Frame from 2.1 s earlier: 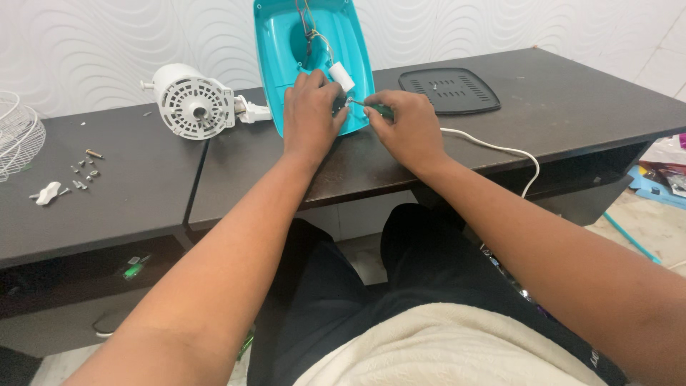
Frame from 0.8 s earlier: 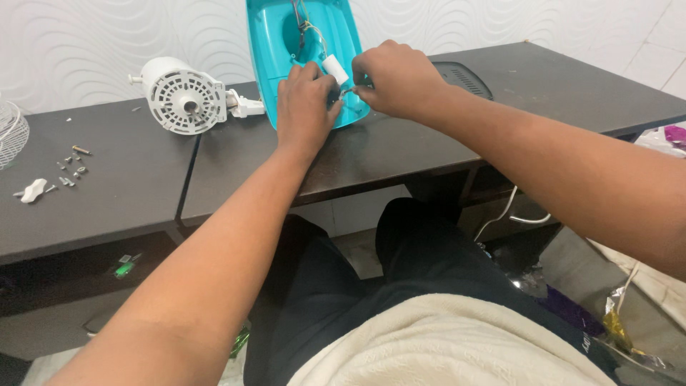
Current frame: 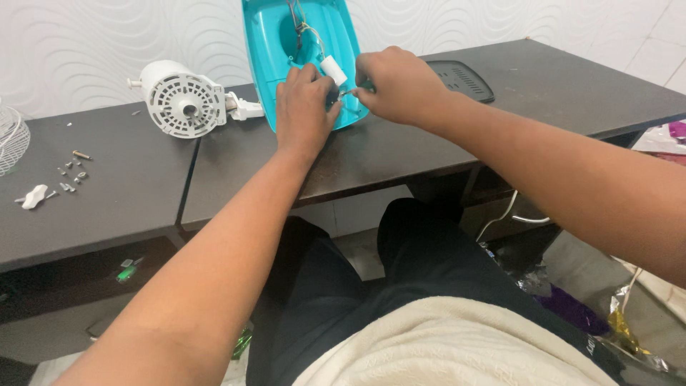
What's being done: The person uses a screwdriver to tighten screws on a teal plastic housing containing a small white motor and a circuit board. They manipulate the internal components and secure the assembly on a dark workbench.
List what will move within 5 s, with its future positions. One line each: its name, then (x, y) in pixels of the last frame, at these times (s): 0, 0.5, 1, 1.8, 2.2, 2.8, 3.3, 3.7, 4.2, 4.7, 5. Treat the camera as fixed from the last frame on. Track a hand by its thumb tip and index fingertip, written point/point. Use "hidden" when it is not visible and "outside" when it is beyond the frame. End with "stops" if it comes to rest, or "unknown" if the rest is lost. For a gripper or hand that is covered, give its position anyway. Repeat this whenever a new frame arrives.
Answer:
green-handled screwdriver: (363, 86) (366, 94) (365, 90) (365, 86) (365, 85) (365, 84) (366, 83) (368, 82) (368, 83) (367, 85) (367, 100)
right hand: (354, 95)/(366, 85) (363, 104)/(372, 87) (354, 94)/(367, 87) (365, 101)/(369, 79) (354, 92)/(370, 84) (367, 94)/(372, 77) (368, 97)/(375, 72) (366, 92)/(382, 79) (372, 96)/(378, 75) (368, 95)/(380, 79) (362, 102)/(377, 99)

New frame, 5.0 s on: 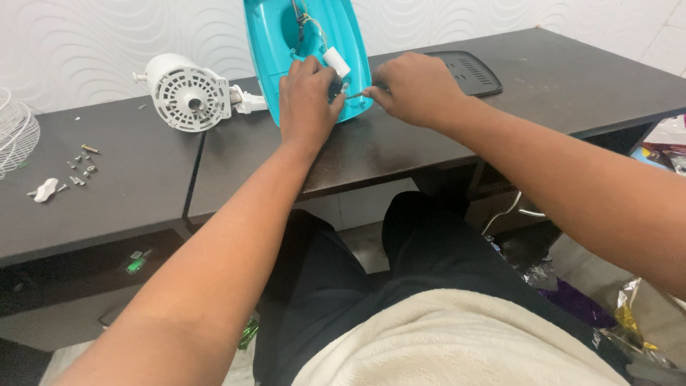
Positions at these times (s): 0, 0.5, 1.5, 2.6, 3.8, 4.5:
green-handled screwdriver: (373, 92) (381, 93) (379, 94) (370, 83) (366, 82) (366, 78)
right hand: (368, 95)/(383, 92) (375, 95)/(376, 89) (370, 95)/(371, 89) (366, 87)/(385, 87) (358, 86)/(387, 86) (358, 85)/(384, 78)

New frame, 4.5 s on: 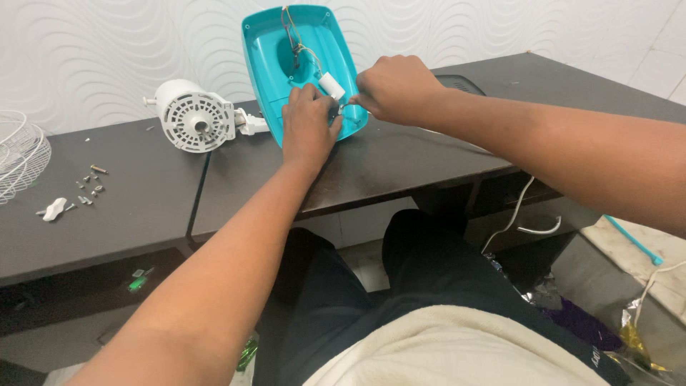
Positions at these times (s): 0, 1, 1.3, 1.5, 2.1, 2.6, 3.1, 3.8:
left hand: (338, 121)/(334, 109) (337, 123)/(333, 108) (336, 121)/(333, 107) (337, 121)/(333, 105) (336, 121)/(332, 104) (293, 79)/(254, 42) (267, 82)/(275, 101) (296, 80)/(282, 96)
right hand: (356, 104)/(380, 97) (368, 108)/(370, 85) (362, 98)/(386, 90) (375, 106)/(378, 84) (362, 97)/(382, 91) (369, 104)/(370, 82) (364, 102)/(365, 92) (364, 99)/(368, 83)

